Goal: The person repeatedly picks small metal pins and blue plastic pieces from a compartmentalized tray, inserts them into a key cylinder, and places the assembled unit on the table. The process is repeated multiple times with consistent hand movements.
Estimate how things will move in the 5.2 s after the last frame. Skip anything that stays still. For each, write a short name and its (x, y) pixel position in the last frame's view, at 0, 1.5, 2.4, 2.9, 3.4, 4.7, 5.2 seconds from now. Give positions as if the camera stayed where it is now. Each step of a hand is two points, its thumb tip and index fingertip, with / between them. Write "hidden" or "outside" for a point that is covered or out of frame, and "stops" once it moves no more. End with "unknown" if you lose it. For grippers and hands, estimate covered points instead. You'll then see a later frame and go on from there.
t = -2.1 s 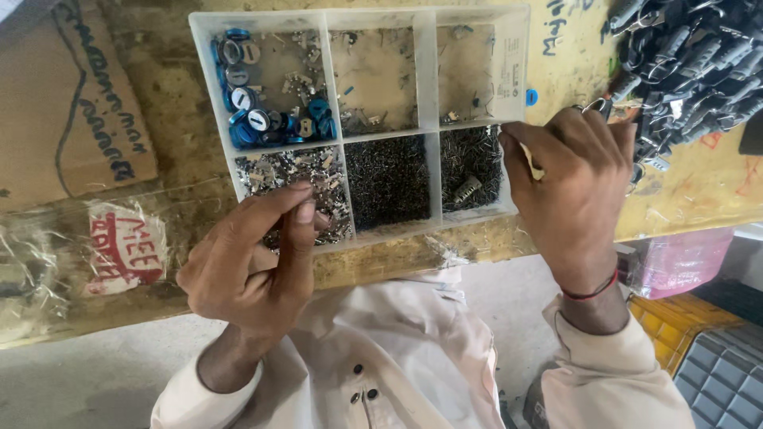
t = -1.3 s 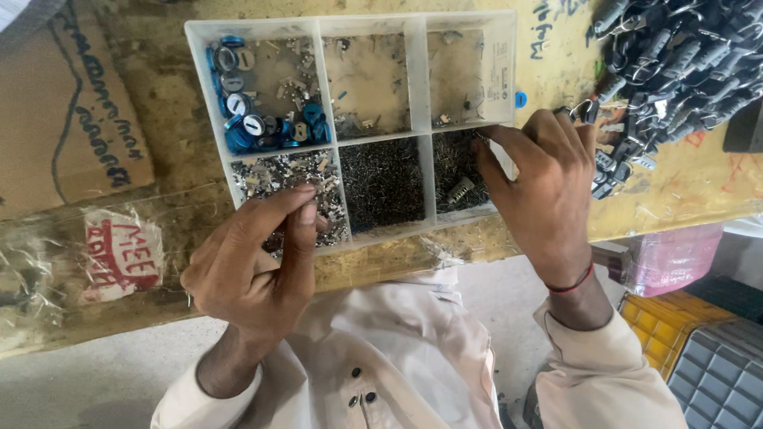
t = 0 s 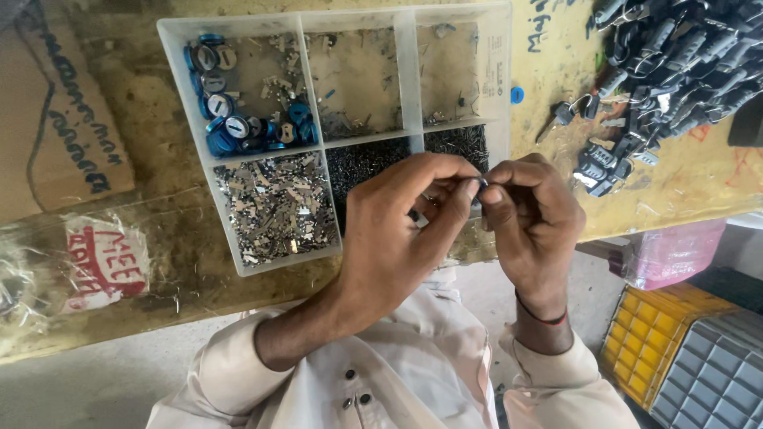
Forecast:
small metal shutter piece: (482, 181) hidden (403, 244) (408, 242) (402, 248) (402, 254) (396, 246)
left hand: (464, 190)/(465, 174) (327, 225)/(330, 211) (387, 253)/(389, 229) (390, 254)/(390, 229) (390, 258)/(392, 238) (389, 261)/(394, 248) (386, 252)/(389, 241)
right hand: (487, 185)/(496, 179) (401, 201)/(397, 184) (426, 249)/(417, 242) (426, 248)/(432, 239) (413, 249)/(423, 233) (505, 147)/(513, 144) (458, 161)/(449, 152)

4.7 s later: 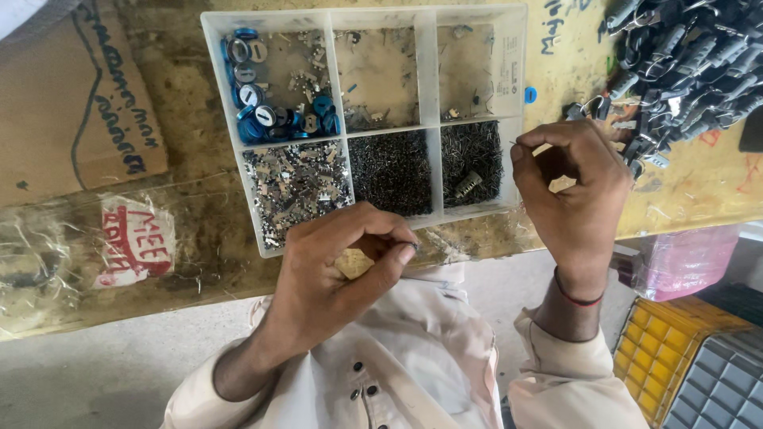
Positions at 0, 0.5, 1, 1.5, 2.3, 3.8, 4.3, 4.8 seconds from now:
small metal shutter piece: (416, 245) (411, 238) (410, 239) (413, 237) (409, 235) (428, 221) hidden hidden
left hand: (403, 253)/(408, 239) (400, 243)/(404, 233) (403, 244)/(404, 233) (402, 241)/(406, 231) (400, 238)/(403, 226) (413, 228)/(422, 208) (398, 287)/(405, 282) (410, 308)/(415, 305)
right hand: (518, 147)/(526, 143) (472, 160)/(463, 151) (475, 167)/(475, 148) (500, 152)/(502, 147) (448, 182)/(448, 164) (439, 228)/(485, 242) (402, 294)/(414, 279) (421, 319)/(429, 296)

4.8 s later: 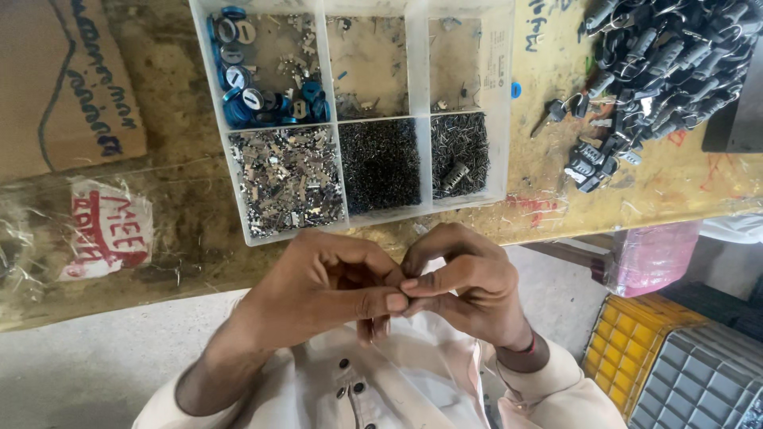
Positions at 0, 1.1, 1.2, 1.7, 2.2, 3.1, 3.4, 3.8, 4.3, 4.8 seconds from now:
grey metal lock cylinder: (455, 175) (483, 164) (503, 160) (514, 157) (491, 204) (429, 309) (428, 312) (414, 270) hidden hidden
small metal shutter piece: hidden (415, 266) (415, 267) (396, 265) (412, 264) (421, 306) (421, 308) hidden hidden hidden
left hand: (397, 299)/(401, 297) (404, 276)/(411, 265) (401, 275)/(409, 265) (383, 268)/(391, 261) (398, 268)/(406, 264) (411, 313)/(404, 315) (411, 315)/(405, 315) (412, 284)/(408, 272) (388, 262)/(386, 241) (348, 191)/(347, 179)
right hand: (407, 311)/(415, 287) (507, 165)/(511, 157) (521, 155)/(530, 153) (543, 147)/(520, 133) (485, 208)/(482, 189) (432, 301)/(429, 290) (438, 304)/(433, 291) (425, 284)/(426, 258) (447, 257)/(442, 222) (453, 186)/(452, 175)

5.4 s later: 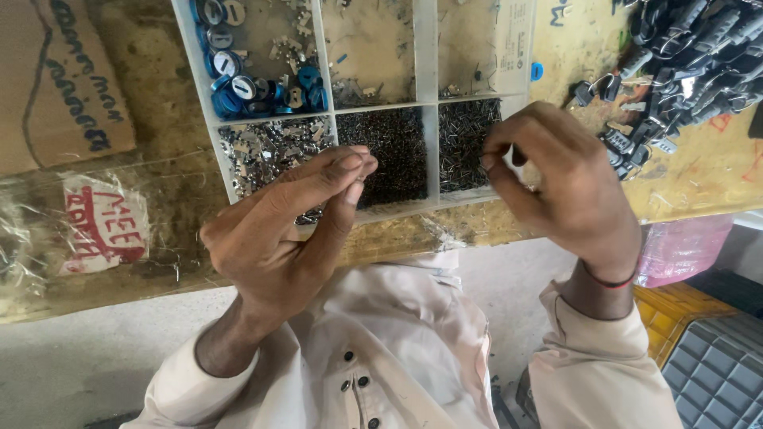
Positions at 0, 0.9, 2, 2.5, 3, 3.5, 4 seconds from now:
grey metal lock cylinder: hidden hidden (387, 195) (427, 211) (408, 196) (416, 207) (418, 215)
blue round cap: (536, 72) (536, 72) (536, 72) (530, 147) (510, 164) (437, 204) (422, 211)
left hand: (346, 182)/(345, 167) (352, 179)/(351, 164) (386, 217)/(386, 209) (408, 229)/(422, 225) (387, 225)/(399, 222) (401, 238)/(409, 224) (398, 250)/(411, 226)
right hand: (496, 163)/(500, 155) (453, 166)/(456, 161) (608, 86)/(608, 65) (547, 158)/(562, 150) (520, 167)/(542, 159) (448, 212)/(431, 185) (438, 218)/(433, 202)

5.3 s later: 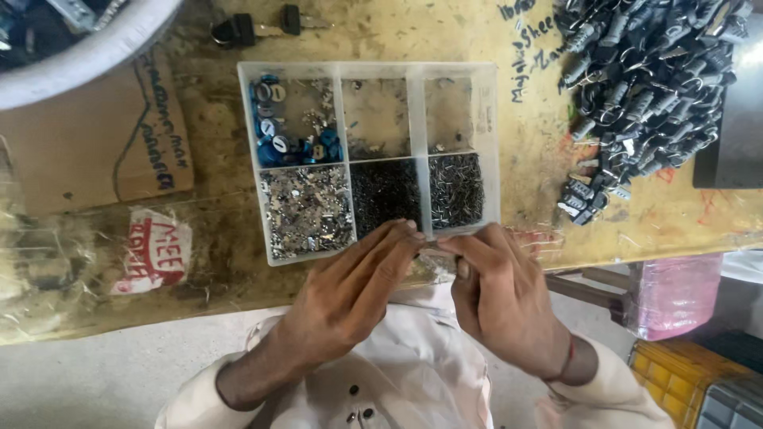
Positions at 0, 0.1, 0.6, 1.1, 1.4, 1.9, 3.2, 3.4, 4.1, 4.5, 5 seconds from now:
black-headed keys on a ring: (460, 265) (460, 271) (460, 308) hidden hidden hidden hidden hidden hidden hidden hidden
small metal shutter piece: hidden hidden hidden hidden hidden hidden (397, 262) (398, 265) (393, 258) (390, 254) (414, 252)
left hand: (385, 269)/(403, 237) (395, 263)/(406, 235) (407, 318)/(399, 274) (292, 230)/(292, 208) (298, 217)/(291, 204) (310, 224)/(295, 221) (380, 269)/(386, 248) (386, 269)/(393, 248) (375, 249)/(382, 239) (380, 264)/(385, 248) (402, 257)/(408, 242)
right hand: (468, 257)/(466, 239) (460, 271)/(443, 235) (459, 277)/(426, 227) (397, 216)/(394, 199) (397, 214)/(381, 190) (389, 208)/(386, 189) (407, 256)/(393, 255) (410, 260)/(398, 252) (465, 214)/(475, 204) (468, 207)/(470, 195) (424, 254)/(439, 242)

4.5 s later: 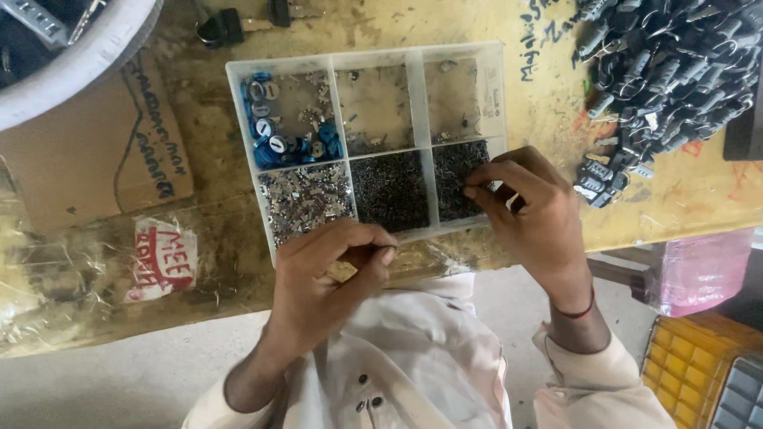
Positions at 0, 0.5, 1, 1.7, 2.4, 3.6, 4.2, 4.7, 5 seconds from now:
grey metal lock cylinder: hidden (584, 185) (584, 185) (584, 185) (597, 188) (606, 108) (432, 259) (419, 254) (428, 260)
black-headed keys on a ring: hidden hidden hidden hidden (617, 199) (551, 113) (458, 256) (508, 188) (539, 146)
small metal shutter piece: (395, 248) (418, 245) (422, 258) (396, 258) (360, 285) (380, 268) (424, 263) (416, 261) (422, 273)
left hand: (385, 258)/(388, 242) (406, 251)/(412, 235) (405, 264)/(413, 245) (389, 259)/(396, 252) (357, 284)/(357, 279) (373, 268)/(381, 262) (413, 268)/(422, 254) (402, 265)/(412, 246) (410, 275)/(422, 259)
right hand: (475, 194)/(476, 181) (429, 247)/(444, 234) (438, 257)/(434, 252) (381, 151)/(373, 133) (593, 204)/(616, 173) (588, 119)/(603, 103) (438, 265)/(450, 238) (613, 145)/(646, 99) (487, 242)/(490, 204)

